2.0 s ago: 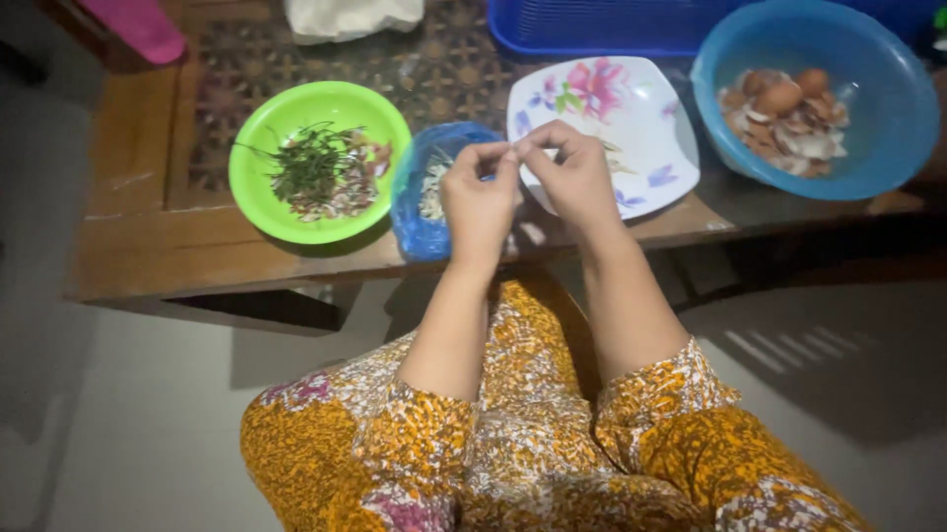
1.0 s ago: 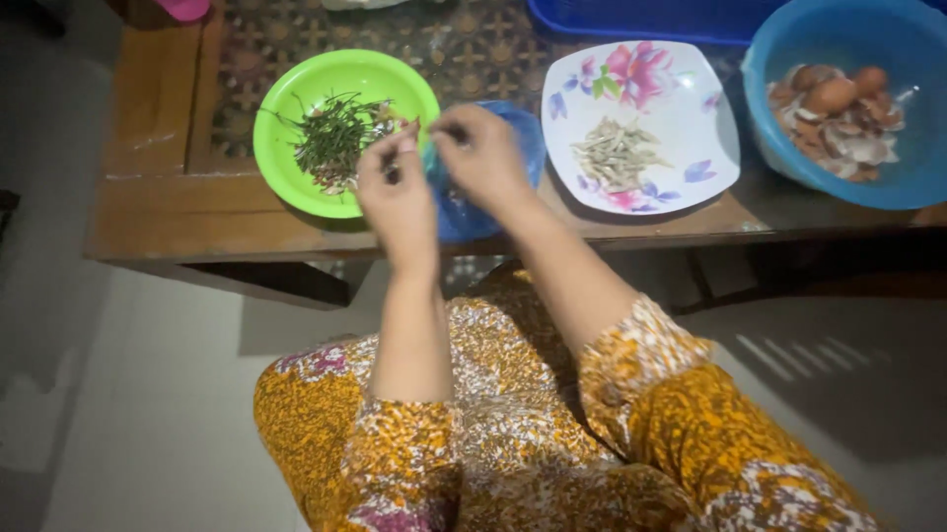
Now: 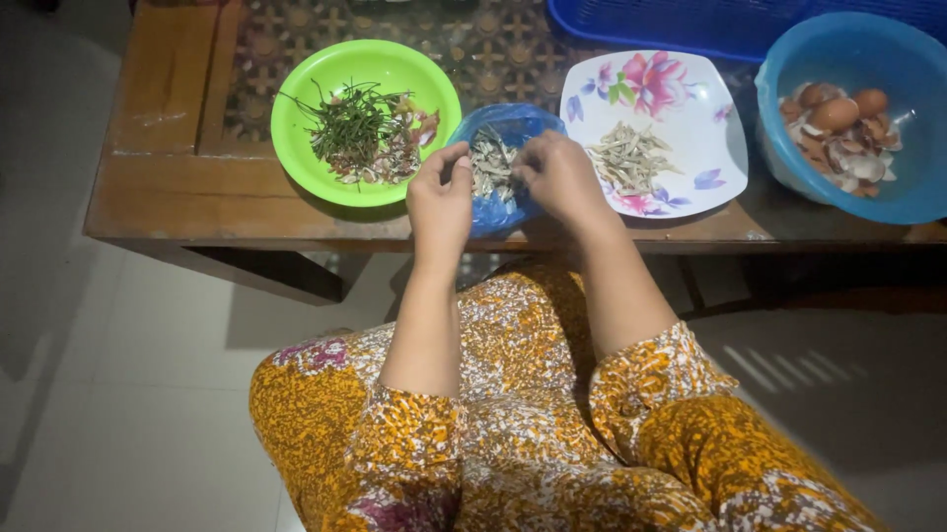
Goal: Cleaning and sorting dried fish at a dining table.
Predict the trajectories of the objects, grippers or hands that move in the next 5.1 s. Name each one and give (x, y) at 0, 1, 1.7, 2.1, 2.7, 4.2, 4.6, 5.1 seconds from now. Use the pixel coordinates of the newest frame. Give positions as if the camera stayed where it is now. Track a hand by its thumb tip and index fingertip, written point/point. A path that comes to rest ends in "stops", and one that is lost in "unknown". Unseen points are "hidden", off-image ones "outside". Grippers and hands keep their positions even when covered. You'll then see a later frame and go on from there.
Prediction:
small dried fish: (513, 171) (382, 146) (378, 148) (381, 142) (388, 149) hidden hidden hidden
small dried fish: hidden hidden hidden hidden hidden hidden (467, 148) (387, 145)
left hand: (465, 160)/(465, 146) (385, 148)/(377, 135) (374, 158)/(366, 146) (377, 155)/(369, 142) (381, 157)/(368, 144) (461, 163)/(460, 141) (463, 159)/(461, 149) (383, 155)/(385, 151)
right hand: (519, 176)/(522, 169) (391, 149)/(390, 144) (392, 142)/(386, 146) (393, 144)/(391, 136) (412, 146)/(405, 140) (492, 169)/(496, 155) (476, 144)/(476, 141) (393, 145)/(392, 143)

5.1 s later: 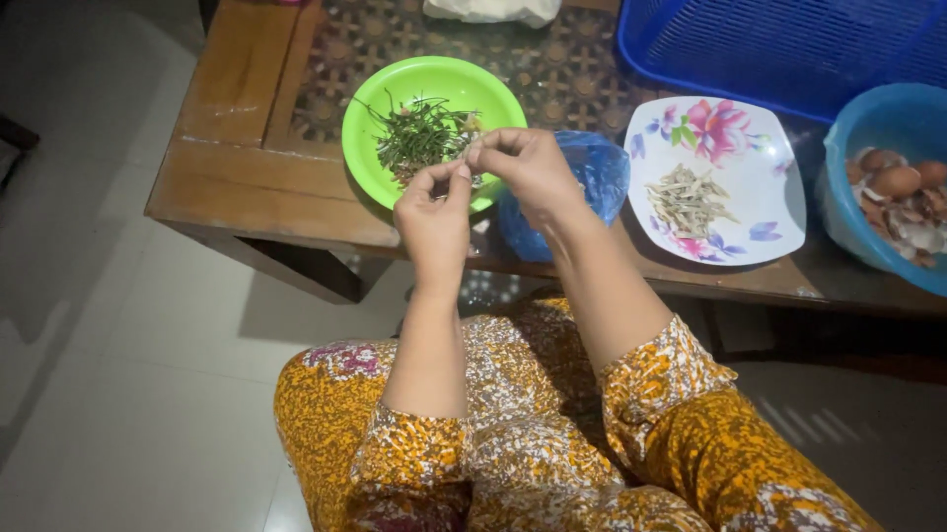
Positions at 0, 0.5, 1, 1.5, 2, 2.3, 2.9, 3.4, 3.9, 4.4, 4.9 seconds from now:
small dried fish: (466, 158) (449, 161) (445, 163) (446, 162) (589, 179) (687, 189) hidden hidden hidden hidden hidden
small dried fish: hidden hidden hidden hidden hidden hidden hidden (560, 179) (492, 159) (567, 172) (692, 196)
left hand: (461, 167)/(462, 163) (441, 170)/(440, 167) (438, 170)/(435, 167) (437, 173)/(434, 170) (579, 184)/(583, 174) (663, 217)/(658, 194) (549, 184)/(550, 165) (547, 183)/(549, 164) (481, 173)/(479, 173) (557, 180)/(559, 170) (655, 205)/(661, 188)
right hand: (472, 159)/(471, 157) (467, 153)/(453, 155) (453, 152)/(453, 156) (464, 137)/(478, 156) (600, 170)/(598, 170) (696, 188)/(699, 179) (583, 201)/(589, 193) (576, 184)/(576, 177) (512, 161)/(506, 156) (576, 167)/(575, 160) (705, 196)/(709, 191)

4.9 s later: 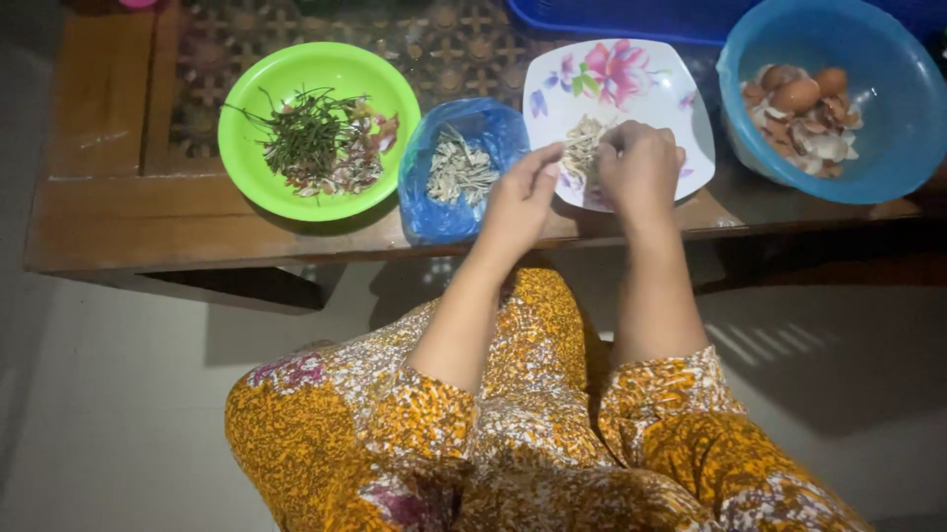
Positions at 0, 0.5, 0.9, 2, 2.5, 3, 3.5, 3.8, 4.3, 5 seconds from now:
small dried fish: hidden hidden hidden (468, 160) (435, 155) (400, 155) (354, 155) (335, 162) (321, 162) (319, 163)
left hand: (554, 168)/(559, 149) (433, 158)/(437, 139) (430, 162)/(436, 143) (426, 169)/(432, 151) (431, 166)/(430, 148) (392, 163)/(389, 153) (353, 167)/(341, 152) (336, 174)/(325, 164) (315, 173)/(308, 165) (312, 171)/(302, 163)
right hand: (606, 148)/(610, 142) (479, 202)/(479, 181) (480, 196)/(479, 183) (477, 158)/(476, 154) (446, 163)/(436, 161) (407, 155)/(406, 148) (361, 155)/(357, 148) (341, 161)/(341, 159) (325, 158)/(328, 160) (333, 159)/(326, 155)

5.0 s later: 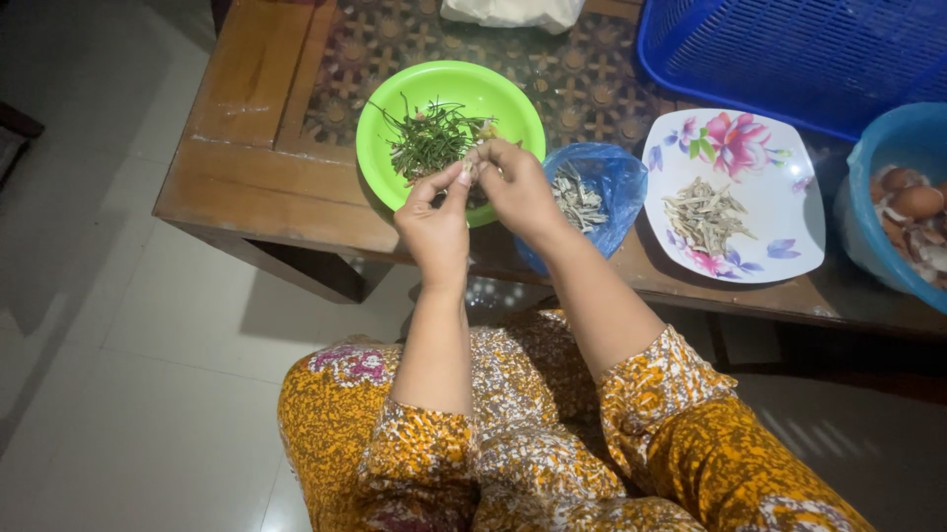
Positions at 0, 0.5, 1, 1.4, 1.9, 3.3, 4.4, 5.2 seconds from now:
small dried fish: (469, 167) (470, 163) (465, 160) (514, 161) (719, 198) hidden hidden hidden
small dried fish: hidden hidden hidden hidden hidden (561, 175) (516, 170) (471, 164)
left hand: (465, 173)/(458, 164) (463, 172)/(457, 162) (461, 167)/(455, 160) (508, 171)/(508, 161) (715, 227)/(716, 197) (554, 176)/(558, 177) (511, 174)/(514, 176) (465, 172)/(470, 173)
right hand: (480, 166)/(473, 162) (470, 163)/(466, 168) (472, 162)/(473, 163) (516, 163)/(518, 159) (726, 194)/(728, 193) (592, 170)/(588, 158) (523, 165)/(519, 168) (480, 158)/(475, 163)

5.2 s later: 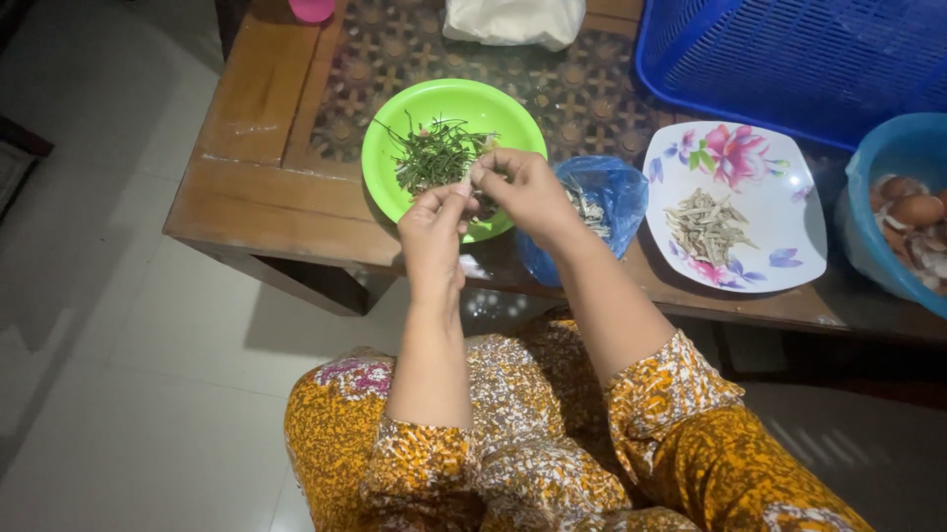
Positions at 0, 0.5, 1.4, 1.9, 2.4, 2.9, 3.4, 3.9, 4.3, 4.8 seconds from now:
small dried fish: (468, 180) (549, 175) hidden hidden hidden hidden hidden hidden hidden hidden
small dried fish: hidden hidden hidden (593, 204) (567, 191) (567, 191) (576, 193) (718, 193) hidden hidden
left hand: (462, 188)/(467, 189) (542, 183)/(545, 179) (559, 184)/(566, 174) (547, 189)/(554, 177) (558, 195)/(563, 185) (565, 197)/(564, 189) (559, 187)/(561, 186) (715, 204)/(710, 196) (651, 194)/(653, 184) (556, 186)/(561, 175)
right hand: (476, 175)/(472, 179) (555, 168)/(551, 171) (599, 220)/(600, 217) (604, 204)/(608, 198) (575, 200)/(579, 180) (574, 196)/(572, 190) (591, 201)/(593, 181) (733, 201)/(733, 195) (660, 217)/(664, 207) (604, 194)/(607, 192)

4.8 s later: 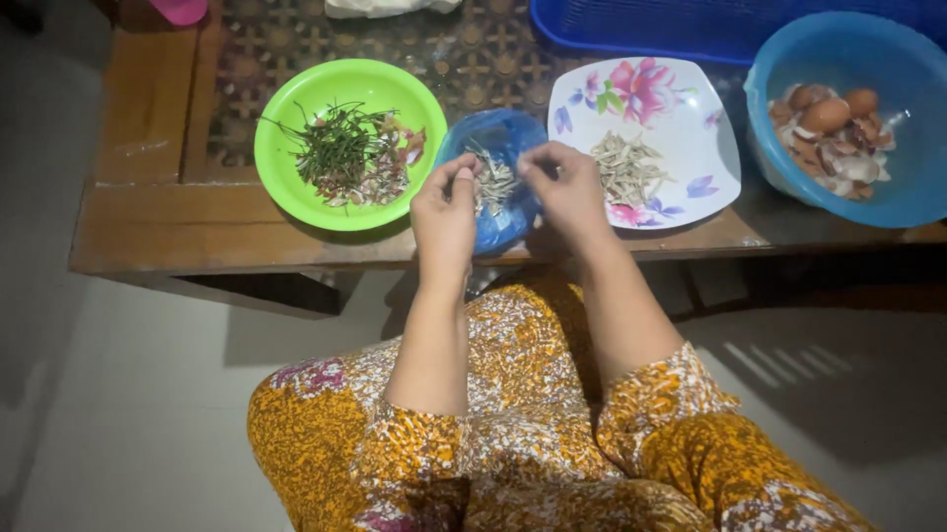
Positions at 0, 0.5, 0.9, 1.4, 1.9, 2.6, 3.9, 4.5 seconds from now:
small dried fish: (516, 167) (486, 160) (457, 168) (458, 170) (407, 168) (374, 173) (358, 174) (602, 171)
left hand: (468, 171)/(472, 157) (465, 174)/(479, 173) (447, 172)/(455, 174) (445, 176)/(462, 172) (399, 176)/(391, 167) (365, 173)/(356, 160) (357, 174)/(346, 164) (594, 185)/(579, 151)
right hand: (522, 169)/(525, 166) (501, 161)/(501, 156) (476, 190)/(467, 176) (465, 167)/(471, 165) (423, 176)/(425, 172) (388, 171)/(392, 178) (394, 152)/(398, 139) (624, 150)/(624, 144)

